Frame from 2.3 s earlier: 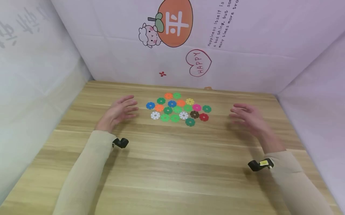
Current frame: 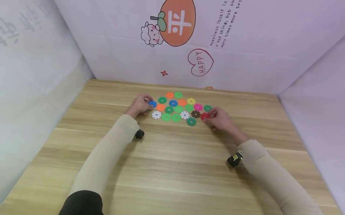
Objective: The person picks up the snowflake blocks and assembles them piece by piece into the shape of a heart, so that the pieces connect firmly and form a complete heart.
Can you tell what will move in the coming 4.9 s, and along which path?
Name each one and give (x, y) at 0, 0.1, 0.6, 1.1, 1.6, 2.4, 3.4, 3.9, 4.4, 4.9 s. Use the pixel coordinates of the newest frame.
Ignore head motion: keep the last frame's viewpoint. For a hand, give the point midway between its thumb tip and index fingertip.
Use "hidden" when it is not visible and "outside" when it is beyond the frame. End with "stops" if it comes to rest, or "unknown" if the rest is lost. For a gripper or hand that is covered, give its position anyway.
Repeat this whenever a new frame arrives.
blue snowflake block: (153, 105) (153, 105) (153, 106) (154, 106) (161, 104) (181, 107) (185, 108) (185, 111) stops
red snowflake block: (205, 116) (205, 116) (206, 116) (208, 117) (207, 113) (200, 110) (196, 109) (195, 111) (195, 113) (193, 114)
left hand: (156, 104) (156, 104) (155, 104) (155, 105) (162, 104) (182, 108) (185, 109) (186, 112) stops
right hand: (210, 117) (210, 117) (212, 116) (213, 116) (213, 114) (207, 111) (202, 112) (201, 113) (200, 115) (198, 116)

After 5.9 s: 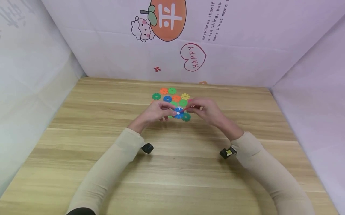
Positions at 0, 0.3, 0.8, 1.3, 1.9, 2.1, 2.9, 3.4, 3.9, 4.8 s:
blue snowflake block: (178, 113) (177, 114) (177, 115) (170, 106) (167, 103) (167, 103) (168, 102) (168, 103) (167, 103) (166, 101)
red snowflake block: (185, 109) (183, 111) (180, 109) (168, 100) (164, 95) stops
dark green snowflake block: (186, 117) (186, 117) (186, 117) (186, 117) (182, 118) (184, 119) (181, 103) (178, 101) (170, 101) (172, 100)
left hand: (180, 112) (180, 113) (178, 113) (170, 107) (168, 104) stops
right hand: (190, 111) (188, 111) (187, 106) (189, 113) (186, 117) (188, 117) (188, 100) (185, 98) (177, 100) (179, 97)

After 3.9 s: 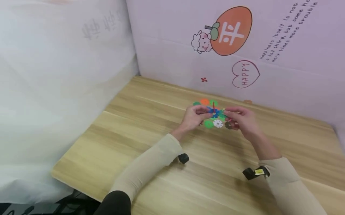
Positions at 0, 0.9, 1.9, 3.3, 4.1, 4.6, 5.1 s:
blue snowflake block: (215, 113) (215, 111) (206, 110) (207, 111) (214, 111) stops
red snowflake block: (214, 106) (214, 103) (204, 101) (204, 103) (212, 103) stops
dark green snowflake block: (222, 112) (224, 112) (215, 110) (215, 110) (225, 109) stops
dark green snowflake block: hidden hidden (247, 122) (243, 114) (238, 106) (234, 107) (233, 106)
right hand: (226, 112) (228, 110) (248, 116) (247, 113) (241, 106) stops

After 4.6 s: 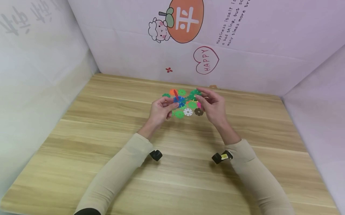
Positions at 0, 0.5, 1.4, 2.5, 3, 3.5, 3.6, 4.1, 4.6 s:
blue snowflake block: (180, 102) (180, 101) (177, 102) (179, 110) (177, 117) (176, 118) (175, 116) (171, 115) (172, 115)
red snowflake block: (176, 94) (175, 94) (173, 94) (172, 106) (169, 117) (168, 119) (166, 117) (163, 117) (163, 118)
dark green snowflake block: (188, 98) (187, 97) (185, 99) (184, 104) (178, 110) (177, 111) (174, 109) (170, 108) (170, 108)
dark green snowflake block: (195, 95) (195, 94) (191, 96) (188, 99) (180, 103) (177, 104) (174, 103) (169, 101) (168, 101)
left hand: (180, 103) (180, 102) (177, 104) (168, 99) (181, 103) (178, 104) (175, 103) (170, 102) (170, 102)
right hand: (201, 93) (202, 93) (197, 95) (194, 97) (185, 101) (189, 96) (194, 97) (201, 112) (202, 116)

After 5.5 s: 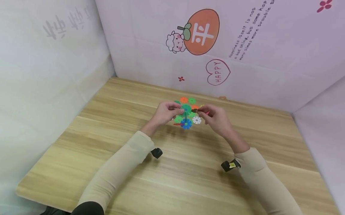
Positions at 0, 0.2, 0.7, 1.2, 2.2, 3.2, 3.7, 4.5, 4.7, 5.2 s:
brown snowflake block: (196, 110) (196, 111) (195, 112) (195, 116) (188, 111) (190, 107) (194, 105) stops
pink snowflake block: hidden hidden hidden hidden (209, 114) (207, 110) (206, 104) (204, 105) stops
right hand: (201, 113) (200, 113) (200, 115) (199, 118) (215, 112) (213, 107) (212, 103) (210, 104) stops

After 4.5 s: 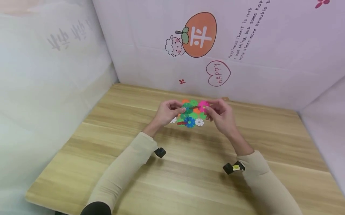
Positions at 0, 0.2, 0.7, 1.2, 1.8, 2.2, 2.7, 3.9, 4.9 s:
blue snowflake block: (190, 122) (189, 122) (189, 123) (189, 123) (191, 126) (192, 127) (190, 127) (189, 129) (201, 129)
red snowflake block: (181, 123) (180, 123) (180, 123) (180, 124) (184, 130) (186, 131) (184, 132) (183, 134) (196, 137)
dark green snowflake block: (189, 115) (188, 115) (189, 116) (188, 116) (189, 120) (189, 122) (186, 122) (185, 124) (195, 124)
dark green snowflake block: (188, 109) (188, 109) (189, 109) (188, 110) (186, 114) (186, 116) (183, 116) (181, 119) (188, 119)
brown snowflake block: (195, 107) (195, 108) (196, 109) (195, 108) (192, 110) (191, 112) (187, 112) (186, 114) (193, 114)
pink snowflake block: (204, 106) (204, 108) (204, 109) (202, 107) (198, 109) (198, 109) (192, 108) (191, 110) (198, 108)
light green snowflake block: (203, 115) (203, 115) (203, 115) (203, 115) (203, 115) (203, 115) (203, 115) (205, 114) (213, 114)
left hand: (188, 109) (189, 110) (189, 109) (189, 109) (197, 106) (199, 107) (193, 106) (192, 109) (198, 108)
right hand: (210, 106) (210, 106) (209, 107) (207, 106) (203, 106) (203, 105) (214, 110) (209, 117) (215, 117)

